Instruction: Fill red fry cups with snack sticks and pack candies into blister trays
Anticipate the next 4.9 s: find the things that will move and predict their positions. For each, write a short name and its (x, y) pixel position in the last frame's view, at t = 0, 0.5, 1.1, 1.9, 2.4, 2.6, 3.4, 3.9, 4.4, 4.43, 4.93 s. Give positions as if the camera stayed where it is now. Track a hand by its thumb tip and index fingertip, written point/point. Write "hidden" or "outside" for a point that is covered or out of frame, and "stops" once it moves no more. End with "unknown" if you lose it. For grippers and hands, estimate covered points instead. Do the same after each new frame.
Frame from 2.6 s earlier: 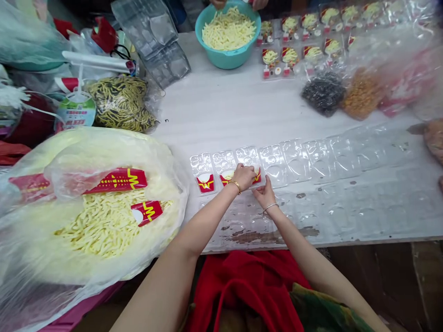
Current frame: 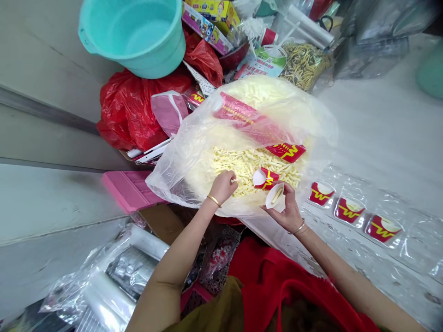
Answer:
red fry cup: (276, 197) (259, 186) (264, 197) (265, 189) (262, 190) (267, 191) (261, 183) (260, 184) (268, 187) (271, 188) (363, 218)
bunch of pale snack sticks: (234, 180) (242, 184) (251, 186) (262, 188) hidden hidden hidden hidden hidden hidden hidden
bunch of pale snack sticks: hidden hidden hidden hidden hidden hidden (245, 175) (255, 177) hidden hidden hidden
left hand: (235, 183)/(236, 181) (241, 179)/(239, 176) (260, 195)/(263, 198) (239, 176)/(235, 178) (259, 187)/(258, 190) (261, 191)/(263, 194) (245, 170)/(241, 171) (254, 182)/(253, 182) (270, 194)/(269, 196) (273, 196)/(272, 197) (366, 228)/(370, 219)
right hand: (263, 206)/(277, 182) (252, 196)/(262, 174) (257, 200)/(257, 183) (258, 197)/(268, 176) (255, 197)/(261, 177) (259, 196)/(263, 177) (254, 192)/(263, 171) (253, 191)/(261, 171) (265, 192)/(266, 175) (268, 192)/(268, 176) (357, 224)/(366, 210)

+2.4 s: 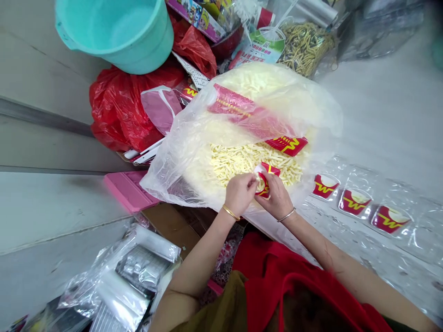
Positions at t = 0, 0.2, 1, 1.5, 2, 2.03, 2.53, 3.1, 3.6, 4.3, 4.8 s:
red fry cup: (262, 186) (267, 187) (260, 179) (260, 181) (268, 183) (271, 185) (369, 211) outside (437, 235) (429, 243) (429, 243)
red fry cup: (270, 170) (270, 170) (270, 170) (270, 170) (270, 170) (270, 170) (270, 170) (270, 170) (270, 170) (269, 175) (280, 199)
bunch of pale snack sticks: hidden hidden (244, 173) (255, 174) hidden hidden hidden hidden hidden hidden hidden
left hand: (259, 184)/(258, 186) (261, 188)/(264, 191) (243, 167)/(239, 169) (253, 179)/(252, 178) (271, 191)/(270, 192) (274, 193)/(272, 193) (373, 222)/(376, 212) outside outside (273, 181)/(262, 170) (261, 175)/(258, 170)
right hand: (255, 193)/(261, 173) (259, 193)/(263, 173) (253, 189)/(263, 167) (253, 188)/(260, 167) (265, 188)/(266, 171) (268, 188)/(267, 172) (362, 217)/(372, 203) (442, 247)/outside (434, 241)/(431, 237) (320, 221)/(330, 203) (273, 208)/(287, 187)

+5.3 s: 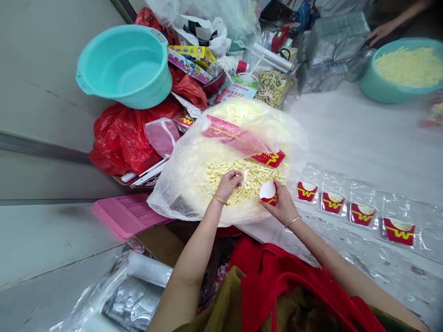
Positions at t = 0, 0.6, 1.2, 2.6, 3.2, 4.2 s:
red fry cup: (269, 193) (256, 191) (262, 191) (271, 197) (275, 195) (271, 199)
bunch of pale snack sticks: (239, 178) (251, 182) (258, 190) hidden hidden hidden
left hand: (244, 177)/(241, 177) (249, 187)/(251, 188) (251, 187)/(250, 185) (267, 195)/(270, 192) (254, 178)/(249, 181) (252, 185)/(250, 180)
right hand: (261, 202)/(273, 181) (251, 199)/(256, 178) (257, 199)/(266, 180) (266, 206)/(271, 185) (271, 203)/(281, 182) (266, 207)/(274, 186)

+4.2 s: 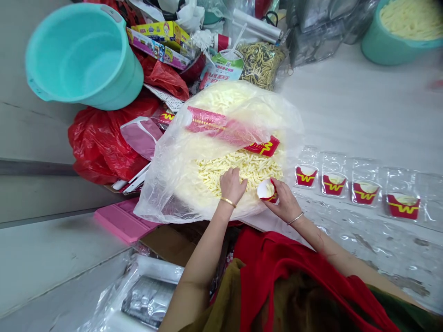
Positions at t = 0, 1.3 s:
red fry cup: (268, 191) (270, 181)
left hand: (247, 179)/(245, 174) (251, 162)/(248, 155)

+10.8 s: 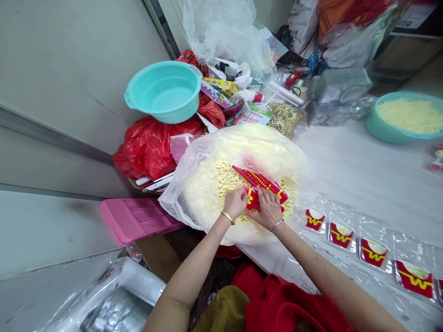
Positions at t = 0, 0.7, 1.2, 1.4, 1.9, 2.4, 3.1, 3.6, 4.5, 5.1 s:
red fry cup: hidden (265, 221) (250, 216) (253, 215) (260, 217) (266, 221) (264, 222) (261, 221) (256, 217) (262, 226)
short stack of red fry cups: (256, 199) (265, 202) stops
bunch of pale snack sticks: hidden (238, 205) (242, 206) (248, 208) (258, 216) hidden hidden hidden hidden hidden
left hand: (249, 196)/(247, 200) (239, 209)/(239, 210) (246, 210)/(244, 208) (249, 216)/(251, 207) (248, 208)/(246, 206) (250, 210)/(249, 207) (238, 206)/(233, 206) (235, 204)/(230, 206) (248, 212)/(247, 211) (263, 231)/(265, 236)
right hand: (250, 209)/(257, 188) (259, 230)/(268, 209) (245, 225)/(251, 205) (249, 223)/(254, 203) (255, 225)/(263, 207) (261, 228)/(270, 209) (260, 232)/(267, 212) (256, 230)/(264, 210) (252, 227)/(260, 207) (260, 235)/(260, 216)

